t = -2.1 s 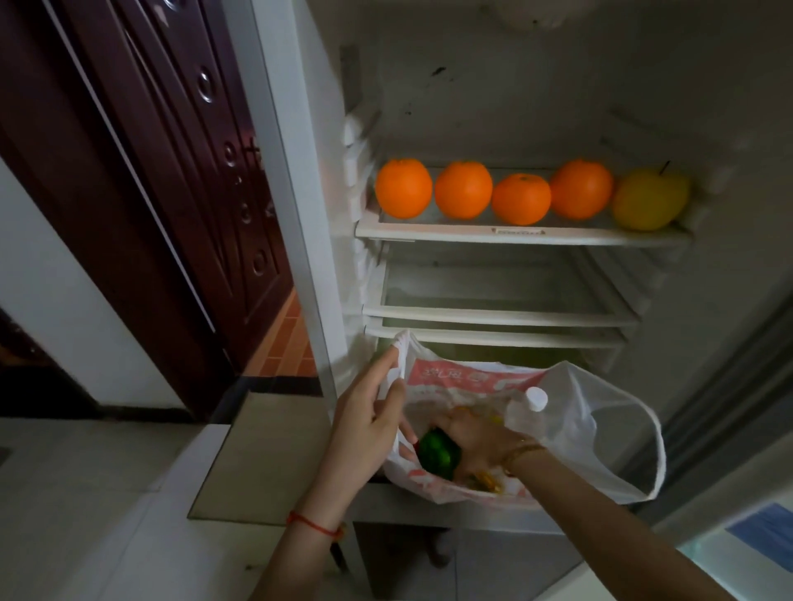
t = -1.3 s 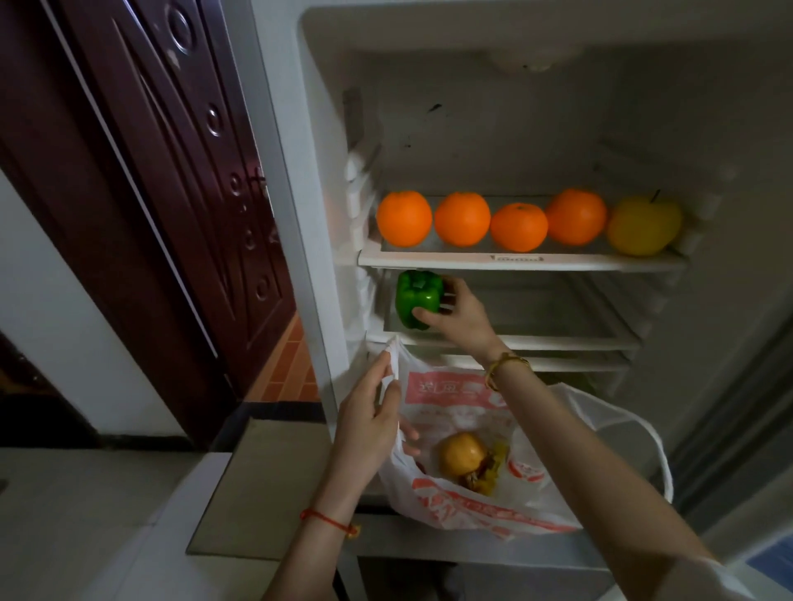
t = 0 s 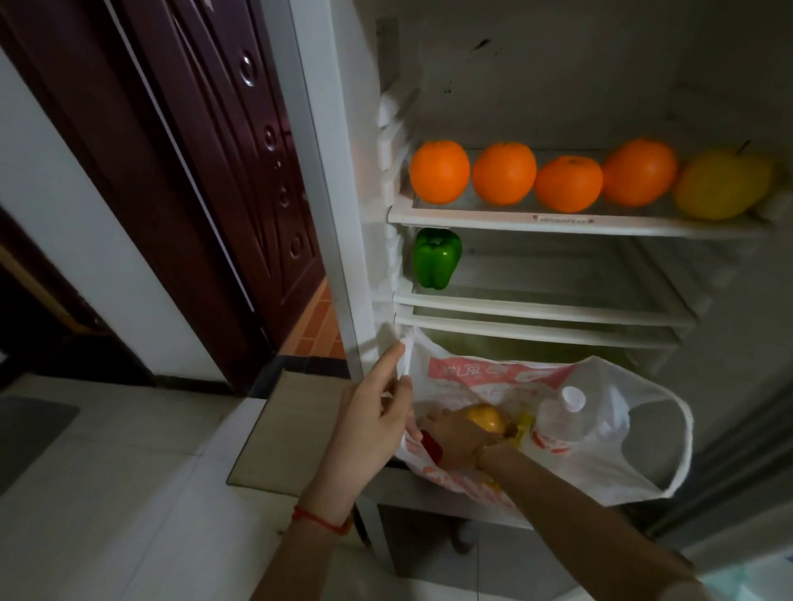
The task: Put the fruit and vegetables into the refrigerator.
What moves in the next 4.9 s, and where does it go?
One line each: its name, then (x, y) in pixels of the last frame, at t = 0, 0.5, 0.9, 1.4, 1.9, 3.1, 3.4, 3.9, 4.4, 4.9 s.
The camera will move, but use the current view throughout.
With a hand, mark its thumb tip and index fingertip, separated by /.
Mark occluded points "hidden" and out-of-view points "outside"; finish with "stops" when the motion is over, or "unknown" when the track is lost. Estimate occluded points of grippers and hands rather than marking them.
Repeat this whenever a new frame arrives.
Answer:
red bell pepper: (430, 446) (446, 416) (505, 331) (492, 270) (482, 269) stops
small yellow fruit: (483, 420) (483, 420) (483, 420) (483, 420) (483, 420) (468, 400) (531, 304) (534, 268) (543, 271) (543, 271)
white plastic bag with red print: (527, 427) (530, 423) (541, 430) (530, 426) (527, 421) (547, 427) (541, 427) (529, 419) (543, 424) (544, 437)
left hand: (405, 377)/(405, 330) (421, 367)/(420, 322) (435, 342)/(443, 301) (433, 338)/(439, 292) (433, 341)/(438, 297) (437, 352)/(441, 307) (452, 342)/(451, 298) (454, 341)/(456, 295) (452, 355)/(458, 312) (459, 372)/(469, 326)
right hand: (428, 455)/(415, 427) (436, 448)/(437, 392) (491, 355)/(512, 299) (479, 294)/(511, 254) (476, 294)/(524, 249) (463, 425)/(473, 376) (527, 316)/(553, 298) (523, 261)/(557, 256) (539, 322)/(546, 336) (550, 407)/(563, 373)

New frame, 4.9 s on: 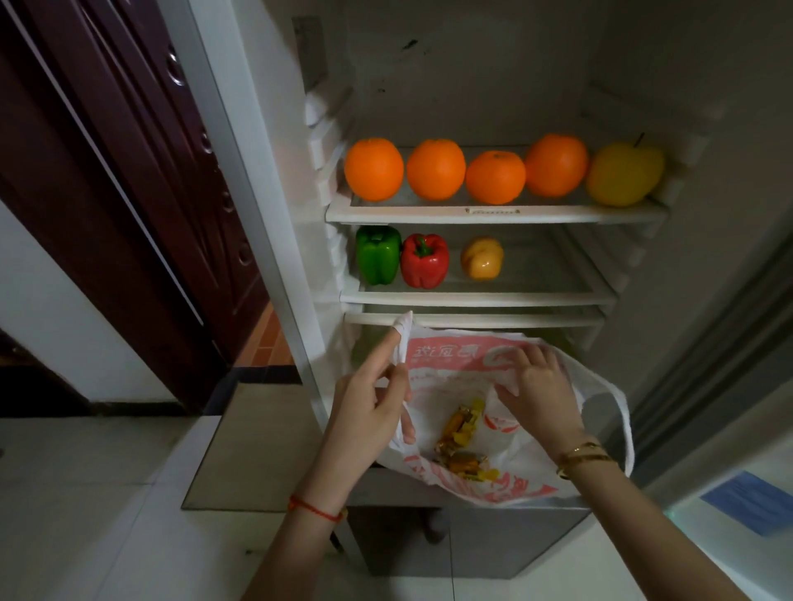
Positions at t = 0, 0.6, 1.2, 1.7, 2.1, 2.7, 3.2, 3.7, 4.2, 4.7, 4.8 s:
clear water bottle: (501, 413) (512, 409) (701, 485) outside (738, 555) (733, 541) stops
white plastic bag with red print: (483, 415) (498, 425) (502, 453) (518, 464) (522, 467) (518, 461) (502, 450) (490, 424) (493, 416) (497, 420) (495, 423)
yellow and gold wrapped candies: (461, 426) (461, 426) (461, 426) (461, 426) (461, 426) (461, 426) (461, 426) (453, 431) (449, 434) (444, 422) (452, 415)
left hand: (403, 363)/(407, 317) (436, 366)/(439, 314) (493, 375)/(502, 324) (499, 373)/(509, 322) (486, 377)/(492, 329) (467, 378)/(476, 326) (444, 385)/(451, 336) (425, 377)/(430, 333) (430, 370)/(432, 324) (440, 371)/(443, 324) (449, 372)/(454, 322)
right hand: (497, 388)/(506, 355) (527, 375)/(546, 365) (761, 445)/outside outside (766, 517)/(790, 514) (718, 470)/(752, 476) (484, 424)/(467, 416) (460, 404)/(456, 399) (445, 410)/(440, 403) (439, 428)/(435, 407) (442, 430)/(447, 419)

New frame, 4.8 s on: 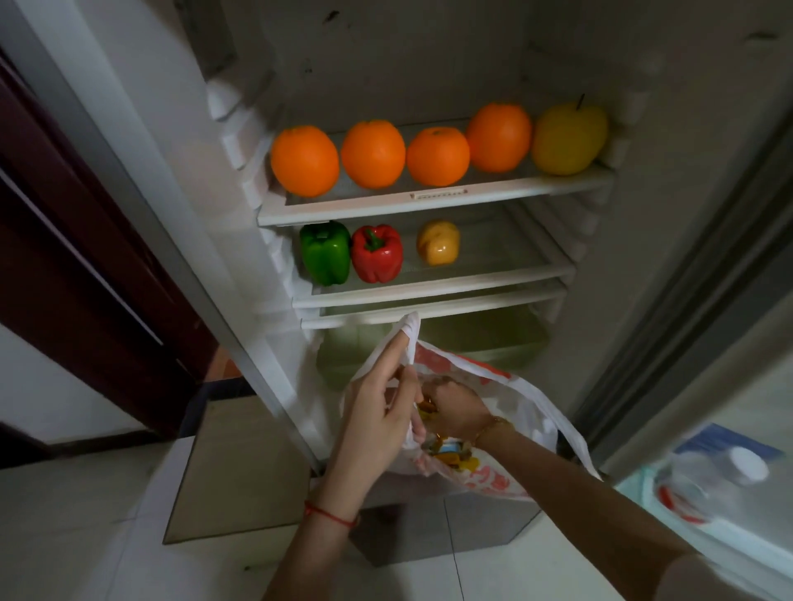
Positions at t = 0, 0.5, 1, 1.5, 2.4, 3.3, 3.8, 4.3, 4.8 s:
white plastic bag with red print: (465, 419) (508, 438) (530, 453) (535, 457) (497, 451) (474, 424) (474, 424) (482, 426) (482, 424)
yellow and gold wrapped candies: (428, 405) (597, 401) outside (719, 526) (702, 542) stops
gold wrapped candies: hidden hidden hidden hidden (442, 437) (442, 437) (442, 437) (442, 437) (428, 429)
left hand: (411, 372)/(411, 318) (489, 371)/(491, 313) (513, 373)/(515, 321) (512, 377)/(517, 322) (449, 386)/(454, 330) (408, 409)/(414, 365) (403, 410)/(401, 366) (406, 406)/(402, 357) (408, 401)/(404, 353)
right hand: (419, 422)/(423, 410) (588, 419)/(609, 425) (792, 517)/outside (687, 523)/(718, 556) (566, 426)/(571, 434) (455, 472)/(455, 442) (445, 418)/(440, 392) (432, 449)/(433, 432) (435, 427)/(433, 412)

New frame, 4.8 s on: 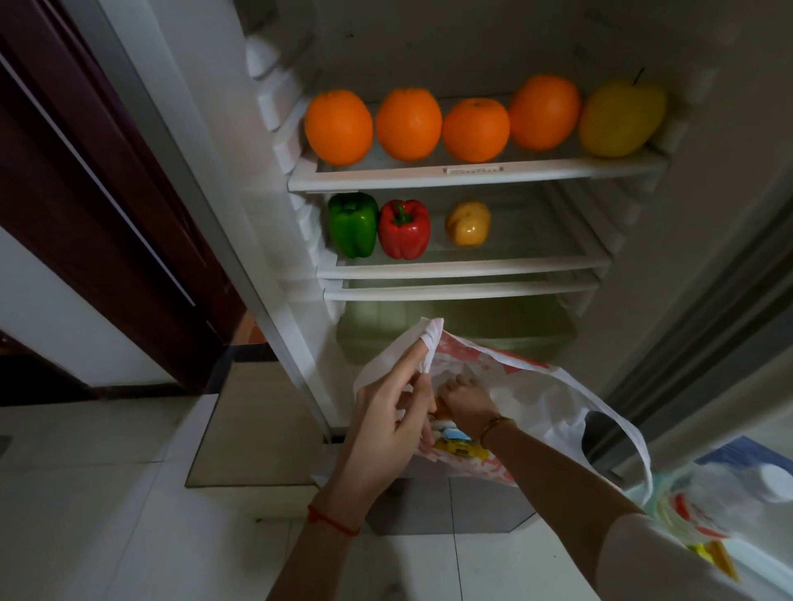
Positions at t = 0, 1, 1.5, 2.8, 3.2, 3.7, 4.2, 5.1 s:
white plastic bag with red print: (496, 409) (535, 448) (543, 458) (510, 443) (493, 438) (498, 429) (488, 430) (539, 468)
gold wrapped candies: (440, 410) outside (784, 557) (737, 560) stops
yellow and blue wrapped candies: (461, 442) (461, 442) (461, 442) (461, 442) (448, 445) (449, 456) (448, 455) (563, 434)
left hand: (423, 378)/(423, 331) (547, 384)/(559, 329) (544, 387)/(549, 330) (436, 430)/(448, 388) (428, 419)/(442, 375) (438, 406)/(447, 352) (433, 403)/(437, 348) (546, 426)/(576, 370)
right hand: (447, 410)/(447, 396) (737, 494)/(768, 497) (734, 543)/(756, 577) (475, 444)/(472, 430) (446, 441)/(450, 434) (449, 440)/(450, 430) (456, 453)/(454, 434) (553, 450)/(572, 429)

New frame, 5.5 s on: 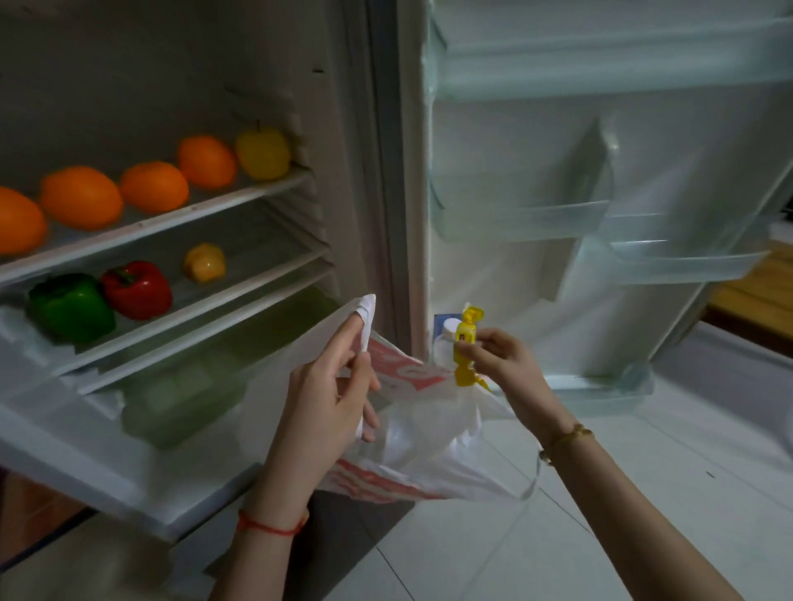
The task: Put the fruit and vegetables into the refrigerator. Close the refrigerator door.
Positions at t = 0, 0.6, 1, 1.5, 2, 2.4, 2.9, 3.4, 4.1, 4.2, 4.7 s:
white plastic bag with red print: (390, 421) (483, 499) (475, 483) (426, 460) (318, 505) outside outside (59, 550) (134, 534) (123, 552) (105, 561)
yellow and blue wrapped candies: (467, 346) (501, 377) (495, 380) (498, 396) stops
left hand: (368, 359)/(366, 307) (437, 392)/(420, 342) (431, 392)/(411, 343) (368, 418)/(343, 371) (175, 583)/(178, 574) outside outside outside (4, 588)/(18, 575) outside outside
right hand: (461, 350)/(462, 347) (496, 379)/(509, 387) (492, 382)/(512, 391) (520, 428)/(545, 424) (327, 445)/(331, 444) outside outside outside (74, 505)/(77, 509) (1, 507)/(25, 502) (9, 586)/(14, 531)

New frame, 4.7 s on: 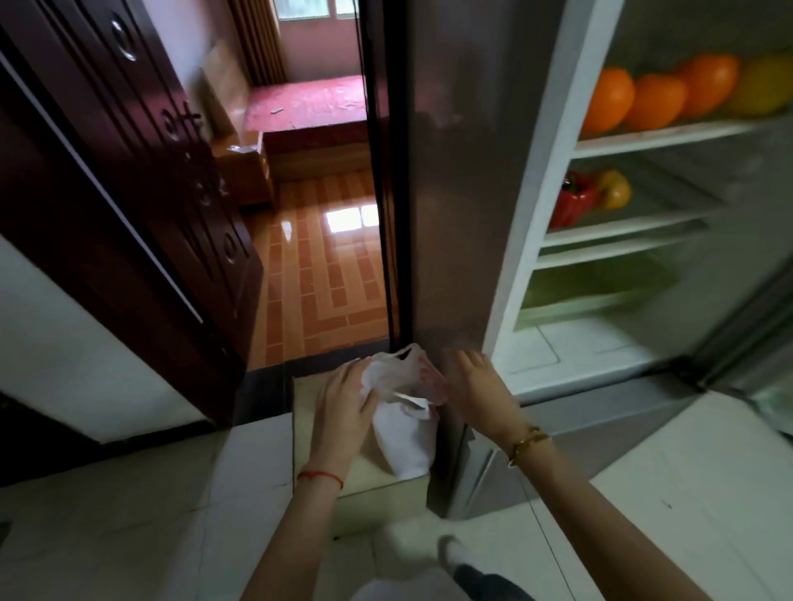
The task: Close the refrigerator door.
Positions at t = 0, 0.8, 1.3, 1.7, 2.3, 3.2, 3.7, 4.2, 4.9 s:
refrigerator door: (762, 353) (762, 353) (762, 353) (762, 353) (762, 353) outside outside outside (693, 223)
left hand: (373, 392)/(368, 361) (666, 535)/(662, 484) outside outside outside outside outside unknown
right hand: (446, 400)/(447, 363) outside outside outside outside outside outside unknown

